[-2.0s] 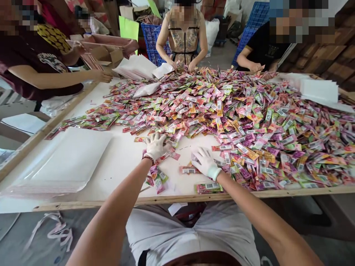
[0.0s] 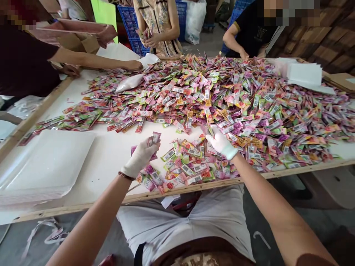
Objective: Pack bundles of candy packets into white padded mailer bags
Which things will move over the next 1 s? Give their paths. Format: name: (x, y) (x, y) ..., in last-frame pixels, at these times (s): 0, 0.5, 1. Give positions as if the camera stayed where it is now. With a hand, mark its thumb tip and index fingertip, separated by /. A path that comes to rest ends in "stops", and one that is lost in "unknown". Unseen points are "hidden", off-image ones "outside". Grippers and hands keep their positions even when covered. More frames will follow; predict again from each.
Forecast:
bundle of colorful candy packets: (210, 132) (201, 137) (198, 133)
small bunch of purple and pink candy packets: (155, 139) (168, 145) hidden
left hand: (162, 145)/(157, 145) (168, 150)/(166, 150) unknown
right hand: (206, 137)/(204, 136) (204, 137)/(202, 137) (193, 139)/(195, 135)

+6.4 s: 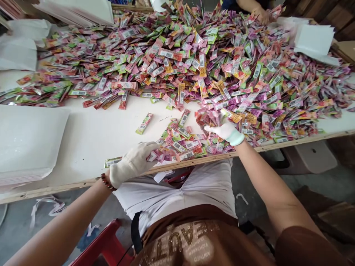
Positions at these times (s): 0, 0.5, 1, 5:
bundle of colorful candy packets: (207, 120) (217, 123) (204, 140) (140, 149)
left hand: (156, 158)/(160, 151) (162, 159)/(165, 152) (162, 164)/(163, 158) (109, 152)/(128, 151)
right hand: (205, 127)/(205, 120) (215, 119)/(212, 129) (203, 145)/(197, 141) (129, 161)/(130, 158)

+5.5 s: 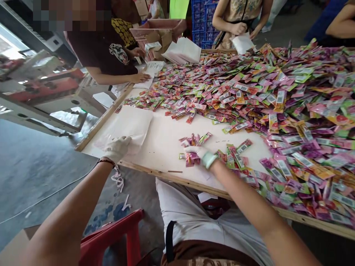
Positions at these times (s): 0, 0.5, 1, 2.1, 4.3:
white padded mailer: (130, 129) (179, 152) (177, 152) (177, 147) (220, 183)
bundle of colorful candy packets: (191, 149) (213, 152) (201, 154) (202, 158) hidden
left hand: (129, 144)/(132, 142) (201, 157)/(202, 159) (194, 156)/(197, 157) (198, 151)/(199, 148) (199, 189)/(195, 198)
right hand: (183, 149)/(185, 148) (209, 160)/(210, 151) (202, 163)/(203, 156) (196, 161)/(197, 151) (245, 200)/(234, 200)

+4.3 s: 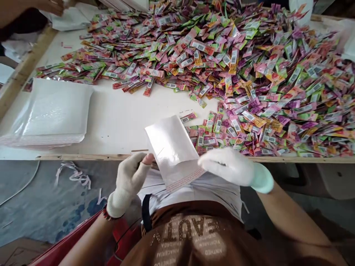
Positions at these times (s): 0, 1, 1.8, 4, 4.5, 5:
white padded mailer: (173, 150) (166, 154) (166, 153) (134, 17) stops
left hand: (157, 162)/(156, 172) (149, 174)/(147, 187) (142, 176)/(141, 185) (162, 110)/(155, 101) (164, 110)/(156, 101) unknown
right hand: (196, 158)/(188, 161) (184, 191)/(188, 195) (212, 179)/(216, 185) (189, 78)/(182, 59) (198, 61)/(195, 47) (213, 127)/(218, 113)

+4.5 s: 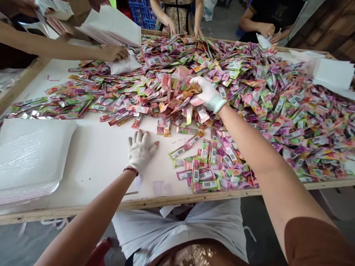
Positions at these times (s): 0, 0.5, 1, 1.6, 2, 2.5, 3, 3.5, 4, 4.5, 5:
orange and pink candy packet: hidden hidden (134, 149) (114, 151) stops
bunch of pink and orange candy packets: hidden hidden hidden (155, 178) (153, 166) (159, 174) (134, 178) (127, 187) (153, 171) (190, 169) (197, 173)
bunch of green and orange candy packets: hidden hidden hidden hidden hidden hidden (165, 161) (175, 156) (192, 158) (227, 170) (212, 181)
right hand: (190, 97)/(186, 85) (210, 160)/(214, 143) (227, 151)/(224, 146) (214, 166)/(209, 163) (187, 167)/(182, 163) (168, 162)/(163, 155) (174, 160)/(165, 157) (178, 159)/(170, 153) (193, 161)/(186, 156) (219, 179)/(216, 173) (215, 187)/(210, 182)

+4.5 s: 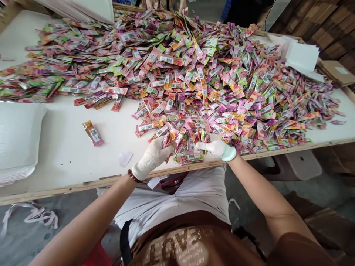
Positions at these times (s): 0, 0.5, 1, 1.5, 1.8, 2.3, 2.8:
bunch of pink and orange candy packets: (169, 140) (179, 147) (160, 133) (162, 135) (158, 139) (149, 145) (172, 158)
bunch of green and orange candy packets: (204, 138) (194, 155) (189, 144) (179, 141) (180, 142) (183, 147) (198, 126)
left hand: (175, 144)/(169, 148) (175, 153)/(175, 151) (163, 136)/(158, 132) (163, 140)/(159, 132) (159, 145)/(158, 139) (151, 149)/(148, 146) (167, 161)/(174, 157)
right hand: (195, 145)/(194, 143) (197, 159)/(192, 156) (196, 144)/(188, 143) (189, 140)/(179, 135) (186, 142)/(182, 140) (190, 147)/(185, 145) (200, 130)/(200, 120)

